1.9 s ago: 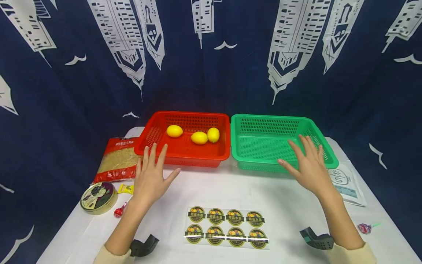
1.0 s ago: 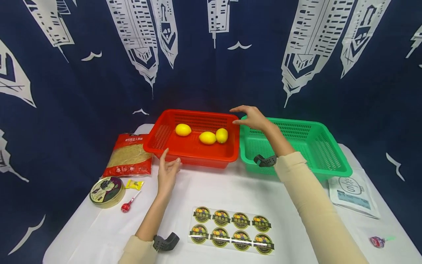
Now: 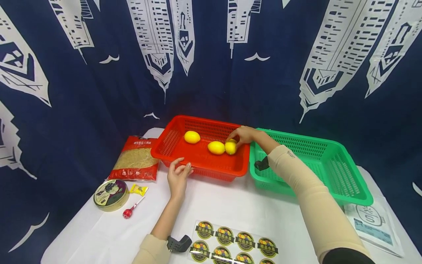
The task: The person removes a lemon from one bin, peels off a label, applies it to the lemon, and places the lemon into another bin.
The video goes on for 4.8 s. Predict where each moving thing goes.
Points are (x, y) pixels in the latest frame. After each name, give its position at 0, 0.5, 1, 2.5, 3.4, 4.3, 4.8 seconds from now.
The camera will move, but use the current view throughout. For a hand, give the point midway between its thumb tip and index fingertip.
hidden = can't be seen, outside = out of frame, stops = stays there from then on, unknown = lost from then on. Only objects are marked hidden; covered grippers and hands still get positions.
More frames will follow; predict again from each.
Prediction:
yellow lemon: (231, 147) (231, 148) (231, 149) (232, 139) (251, 202) (248, 210) (247, 213)
left hand: (192, 161) (191, 161) (191, 161) (191, 161) (194, 162) (195, 176) (210, 221)
right hand: (235, 145) (233, 147) (234, 149) (235, 139) (255, 202) (253, 210) (245, 214)

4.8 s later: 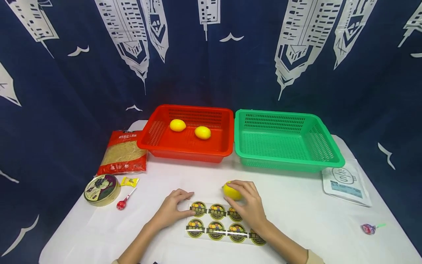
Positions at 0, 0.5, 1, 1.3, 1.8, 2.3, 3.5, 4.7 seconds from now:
round black and gold label: (198, 209) (198, 209) (198, 205) (198, 206) (212, 207) (248, 193) (235, 191) (236, 190)
left hand: (199, 202) (198, 203) (197, 199) (196, 197) (197, 196) (228, 183) (234, 190) (234, 190)
right hand: (230, 191) (206, 199) (204, 199) (205, 200) (222, 203) (257, 189) (242, 185) (240, 188)

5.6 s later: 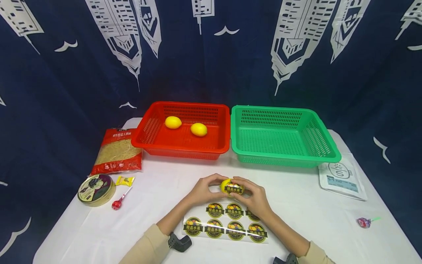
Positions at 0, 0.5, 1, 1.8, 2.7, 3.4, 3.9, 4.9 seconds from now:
right hand: (237, 188) (236, 189) (237, 189) (238, 188) (238, 188) (240, 185) (247, 185) (314, 155)

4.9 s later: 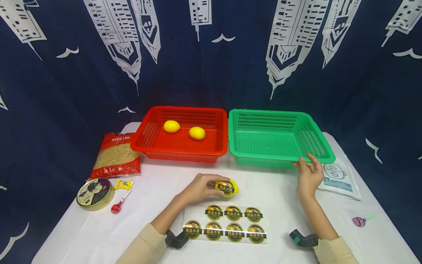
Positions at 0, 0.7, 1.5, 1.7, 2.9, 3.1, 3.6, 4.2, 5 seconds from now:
yellow lemon: (227, 188) (275, 109) (285, 133) (284, 139) (277, 143) stops
round black and gold label: (226, 188) (275, 108) (286, 131) (285, 137) (276, 140) stops
left hand: (232, 187) (280, 108) (293, 131) (292, 136) (258, 126) (221, 128) (162, 148) (165, 148) (166, 149)
right hand: (309, 156) (310, 156) (311, 158) (311, 158) (310, 157) (306, 152) (238, 112) (195, 113) (195, 133)

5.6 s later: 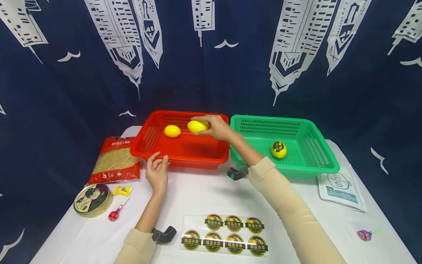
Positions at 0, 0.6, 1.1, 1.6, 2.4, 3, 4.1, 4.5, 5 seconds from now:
yellow lemon: (198, 127) (236, 178) (232, 198) (232, 197) (232, 192) stops
round black and gold label: (214, 222) (214, 222) (214, 222) (214, 222) (214, 222) (216, 218) (249, 196) (236, 193) (234, 192)
left hand: (168, 154) (168, 154) (168, 155) (173, 162) (206, 214) (207, 210) (231, 187) (235, 192) (235, 192)
right hand: (198, 128) (236, 179) (233, 198) (233, 196) (228, 211) (222, 213) (256, 190) (242, 187) (239, 185)

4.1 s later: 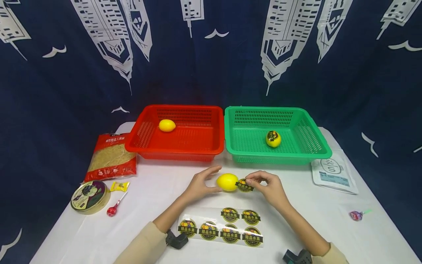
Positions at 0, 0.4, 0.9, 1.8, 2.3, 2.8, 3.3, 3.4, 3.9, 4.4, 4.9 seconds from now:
round black and gold label: (245, 186) (231, 184) (230, 183) stops
right hand: (251, 180) (237, 177) (235, 176) (234, 179) (232, 182) (233, 184) (233, 183) (232, 184) (232, 184) (233, 185) (235, 184)

